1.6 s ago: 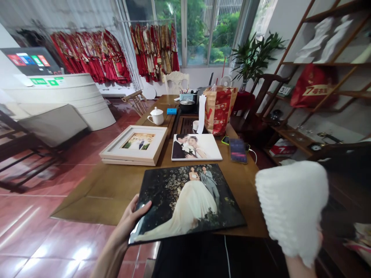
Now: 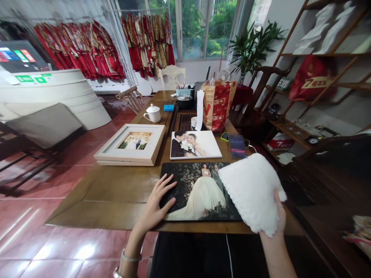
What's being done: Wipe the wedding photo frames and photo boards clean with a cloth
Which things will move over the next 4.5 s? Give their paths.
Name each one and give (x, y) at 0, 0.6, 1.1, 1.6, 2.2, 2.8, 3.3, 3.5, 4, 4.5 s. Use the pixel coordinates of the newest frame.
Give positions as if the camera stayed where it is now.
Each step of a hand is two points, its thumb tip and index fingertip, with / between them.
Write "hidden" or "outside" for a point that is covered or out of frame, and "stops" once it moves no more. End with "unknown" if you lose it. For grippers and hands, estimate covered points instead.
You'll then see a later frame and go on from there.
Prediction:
white cloth: (253, 191) (253, 195) (256, 168) (225, 167) (232, 203) (235, 193) (226, 173) (222, 171) (238, 196) (209, 210)
right hand: (276, 191)/(262, 183) (277, 193)/(260, 187) (253, 179)/(255, 163) (222, 179)/(208, 165) (237, 229)/(209, 198) (235, 217)/(211, 187) (224, 188)/(206, 168) (220, 187)/(201, 168) (240, 218)/(214, 191) (212, 237)/(185, 208)

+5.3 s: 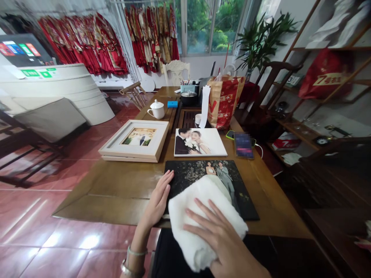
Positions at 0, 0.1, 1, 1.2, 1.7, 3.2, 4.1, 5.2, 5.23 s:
white cloth: (205, 219) (220, 212) (235, 189) (208, 171) (225, 170) (230, 201) (228, 191) (225, 161) (225, 161)
left hand: (169, 185)/(175, 173) (169, 185)/(176, 174) (178, 195)/(180, 178) (178, 195)/(181, 180) (178, 194)/(180, 179) (172, 188)/(170, 171) (173, 189)/(174, 173) (178, 192)/(179, 179) (178, 192)/(178, 179)
right hand: (219, 257)/(183, 226) (231, 248)/(197, 218) (231, 206)/(213, 180) (203, 184)/(191, 168) (219, 180)/(209, 165) (233, 223)/(208, 199) (231, 209)/(208, 188) (222, 174)/(207, 158) (222, 174)/(207, 158)

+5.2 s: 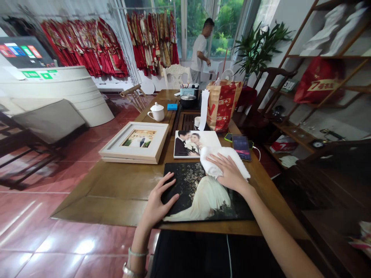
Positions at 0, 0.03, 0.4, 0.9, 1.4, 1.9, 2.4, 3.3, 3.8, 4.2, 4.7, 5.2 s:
white cloth: (224, 163) (224, 163) (238, 206) (226, 170) (222, 218) (213, 173) (239, 180) (225, 167) (223, 197) (215, 172) (218, 196) (205, 220)
left hand: (177, 194)/(178, 180) (177, 194)/(178, 180) (177, 193)/(178, 180) (177, 194)/(178, 181) (177, 194)/(178, 180) (177, 191)/(177, 178) (176, 191)/(178, 178) (176, 190)/(179, 178) (176, 190)/(179, 178) (176, 189)/(179, 178) (171, 182)/(178, 177) (174, 188)/(177, 174)
right hand: (221, 176)/(207, 160) (221, 175)/(206, 160) (234, 229)/(213, 199) (219, 182)/(206, 164) (215, 248)/(196, 219) (206, 187)/(194, 167) (232, 194)/(221, 175) (218, 180)/(205, 163) (232, 219)/(205, 195) (208, 187)/(196, 167) (219, 222)/(195, 196) (218, 253)/(185, 225)

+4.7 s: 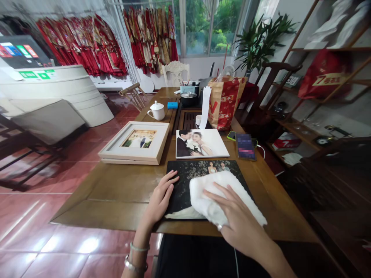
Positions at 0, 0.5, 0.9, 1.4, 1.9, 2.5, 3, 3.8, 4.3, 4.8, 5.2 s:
white cloth: (224, 198) (211, 225) (227, 177) (195, 167) (223, 182) (235, 179) (219, 200) (223, 202) (242, 172) (223, 218) (243, 197)
left hand: (173, 185)/(181, 179) (177, 190)/(179, 176) (181, 194)/(183, 180) stops
right hand: (225, 227)/(200, 199) (226, 261)/(190, 230) (214, 184)/(205, 172) (186, 179)/(182, 169) (219, 200)/(203, 179) (229, 192)/(214, 171) (226, 230)/(197, 202) (225, 228)/(199, 198) (239, 187)/(221, 166) (228, 247)/(201, 219) (235, 214)/(216, 184)

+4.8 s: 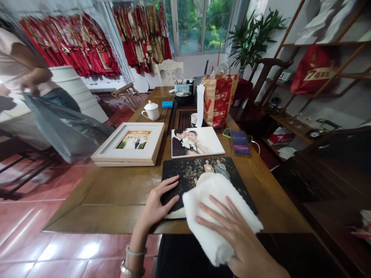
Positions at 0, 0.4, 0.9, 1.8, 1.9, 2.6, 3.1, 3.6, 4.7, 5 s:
white cloth: (219, 215) (238, 193) (195, 223) (191, 168) (208, 168) (192, 218) (236, 170) (225, 213) (242, 213) (227, 164)
left hand: (177, 196)/(181, 182) (177, 195)/(181, 183) (167, 189)/(176, 178) (177, 197)/(181, 189) (177, 197)/(181, 188) (164, 186)/(173, 174) (177, 194)/(180, 182) stops
right hand: (224, 244)/(197, 218) (231, 211)/(212, 182) (190, 260)/(171, 237) (189, 184)/(176, 174) (205, 180)/(194, 169) (193, 250)/(168, 220) (232, 183)/(219, 164) (233, 241)/(205, 215) (251, 241)/(224, 218) (218, 174)/(210, 158)

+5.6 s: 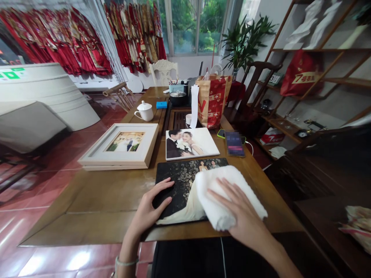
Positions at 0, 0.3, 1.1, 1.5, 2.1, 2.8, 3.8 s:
white cloth: (228, 196) (224, 164) (237, 188) (205, 173) (239, 193) (200, 228) (217, 187)
left hand: (171, 197)/(174, 183) (171, 197)/(173, 183) (170, 197)/(174, 184) (170, 197)/(174, 184) (170, 196)/(173, 183) (167, 196)/(174, 185) (172, 202)/(178, 200)
right hand: (225, 214)/(208, 191) (222, 179)/(206, 162) (238, 207)/(216, 185) (198, 189)/(187, 169) (243, 216)/(217, 194) (218, 264)/(178, 242) (223, 207)/(198, 185)

